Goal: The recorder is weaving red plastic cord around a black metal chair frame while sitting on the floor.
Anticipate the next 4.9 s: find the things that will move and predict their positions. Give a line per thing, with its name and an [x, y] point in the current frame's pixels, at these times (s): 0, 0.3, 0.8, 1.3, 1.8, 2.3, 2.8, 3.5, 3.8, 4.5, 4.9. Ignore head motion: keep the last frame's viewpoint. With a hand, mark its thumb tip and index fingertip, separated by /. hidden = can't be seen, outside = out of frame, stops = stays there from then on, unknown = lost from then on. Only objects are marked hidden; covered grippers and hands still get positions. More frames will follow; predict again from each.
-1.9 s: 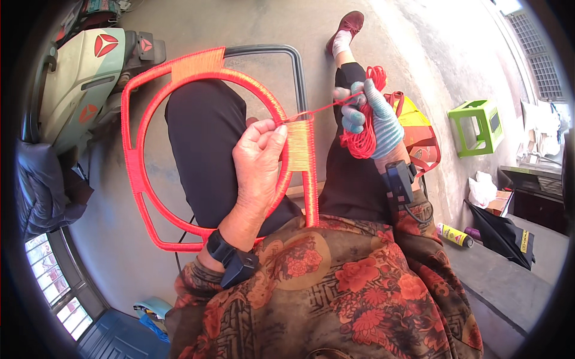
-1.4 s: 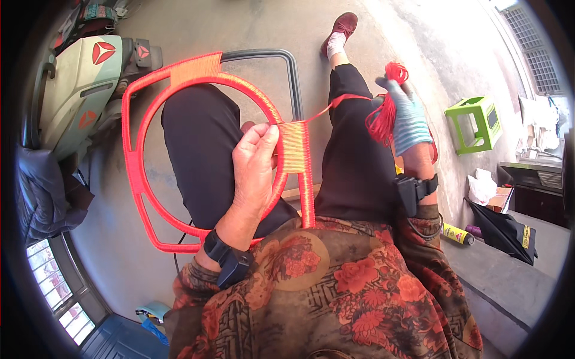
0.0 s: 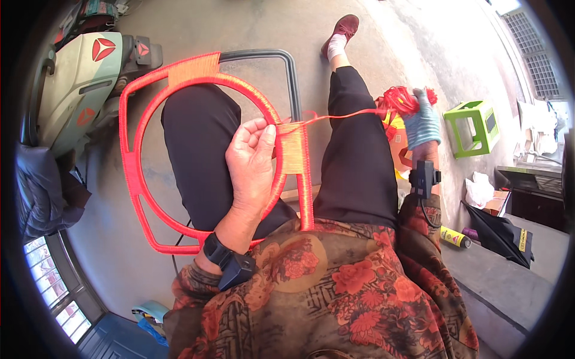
bundle of red plastic cord: [402, 101] [322, 153] [322, 117] [312, 120] [331, 118] [329, 128] [324, 132] [348, 108] [351, 84] [252, 99] [349, 100]
left hand: [268, 127]/[269, 123] [261, 129]/[265, 123] [273, 132]/[267, 127] [276, 134]/[269, 132] [287, 136]/[283, 131] [288, 140]/[283, 132] [283, 140]/[276, 134] [276, 132]/[279, 128] [253, 124]/[272, 120] [271, 140]/[273, 131] [273, 132]/[275, 124]
right hand: [411, 91]/[407, 92] [312, 132]/[308, 140] [317, 89]/[313, 104] [295, 102]/[294, 110] [349, 83]/[342, 93] [327, 92]/[323, 105] [305, 102]/[311, 111] [345, 86]/[343, 95] [341, 85]/[352, 73] [309, 116]/[302, 118] [364, 97]/[342, 93]

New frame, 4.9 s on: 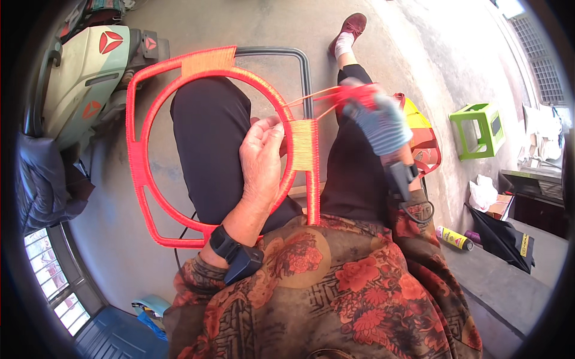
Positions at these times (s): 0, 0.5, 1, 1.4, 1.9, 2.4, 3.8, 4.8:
metal chair frame wrapped in red cord: [222, 146] [222, 147] [222, 146] [223, 146] [214, 145] [174, 160] [225, 151] [218, 149]
bundle of red plastic cord: [357, 97] [409, 114] [361, 138] [337, 127] [367, 137] [345, 196] [372, 112] [276, 90]
left hand: [280, 126]/[282, 118] [287, 127]/[284, 113] [283, 127]/[281, 122] [296, 127]/[293, 125] [249, 118]/[257, 99] [135, 193]/[196, 151] [292, 147]/[289, 143] [291, 118]/[286, 106]
right hand: [372, 95]/[350, 90] [450, 83]/[421, 68] [347, 116]/[339, 121] [333, 93]/[330, 115] [397, 96]/[369, 97] [349, 222]/[313, 224] [389, 72]/[370, 77] [304, 75]/[292, 68]

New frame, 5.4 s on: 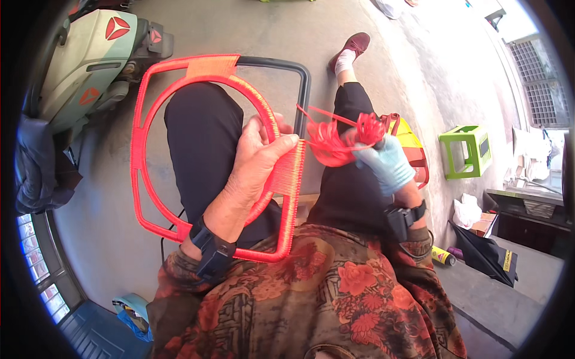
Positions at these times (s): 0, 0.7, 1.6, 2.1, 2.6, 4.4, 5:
bundle of red plastic cord: [346, 139] [333, 157] [363, 132] [308, 77] [350, 107] [302, 122] [312, 106]
left hand: [296, 136]/[285, 121] [300, 146]/[291, 130] [296, 135]/[293, 132] [288, 126]/[288, 107] [297, 138]/[301, 124] [296, 129]/[288, 118] [296, 131]/[284, 117]
right hand: [352, 146]/[350, 139] [335, 131]/[312, 131] [350, 118]/[357, 112] [300, 117]/[295, 102] [386, 106]/[365, 102] [314, 112]/[291, 114] [305, 118]/[308, 104]

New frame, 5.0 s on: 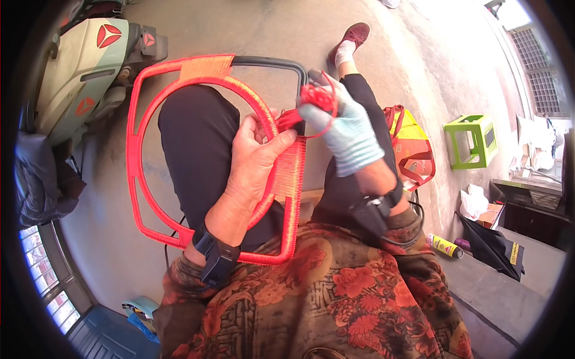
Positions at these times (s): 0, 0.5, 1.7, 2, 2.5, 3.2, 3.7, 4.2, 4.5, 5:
bundle of red plastic cord: [307, 103] [429, 135] [368, 146] [378, 102] [287, 83] [440, 142] [338, 142] [378, 132] [317, 170] [295, 106]
left hand: [292, 131]/[279, 116] [290, 132]/[287, 128] [294, 134]/[289, 134] [297, 133]/[291, 128] [296, 129]/[287, 109] [294, 130]/[294, 124] [293, 130]/[292, 119] [287, 129]/[285, 129] [290, 128]/[280, 117] [290, 128]/[284, 115]
right hand: [301, 116]/[303, 101] [433, 117]/[425, 117] [381, 100]/[363, 114] [367, 90]/[387, 72] [295, 110]/[285, 102] [447, 119]/[431, 103] [316, 142]/[321, 147] [387, 112]/[371, 110] [300, 156]/[295, 150] [289, 117]/[290, 105]

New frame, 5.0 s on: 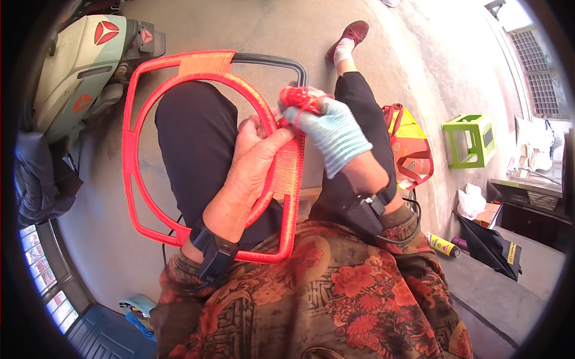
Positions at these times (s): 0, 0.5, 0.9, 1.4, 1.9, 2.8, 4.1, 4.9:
bundle of red plastic cord: [296, 103] [416, 131] [343, 159] [347, 148] [296, 75] [291, 80] [362, 149] [325, 142]
left hand: [290, 125]/[284, 112] [296, 130]/[292, 128] [295, 125]/[289, 120] [297, 127]/[293, 125] [298, 127]/[288, 115] [297, 124]/[303, 118] [296, 126]/[295, 115] [293, 135]/[293, 137]
right hand: [289, 114]/[291, 102] [435, 117]/[428, 112] [325, 135]/[320, 140] [368, 99]/[352, 114] [319, 88]/[322, 54] [312, 120]/[303, 117] [341, 141]/[335, 135] [303, 130]/[312, 142]

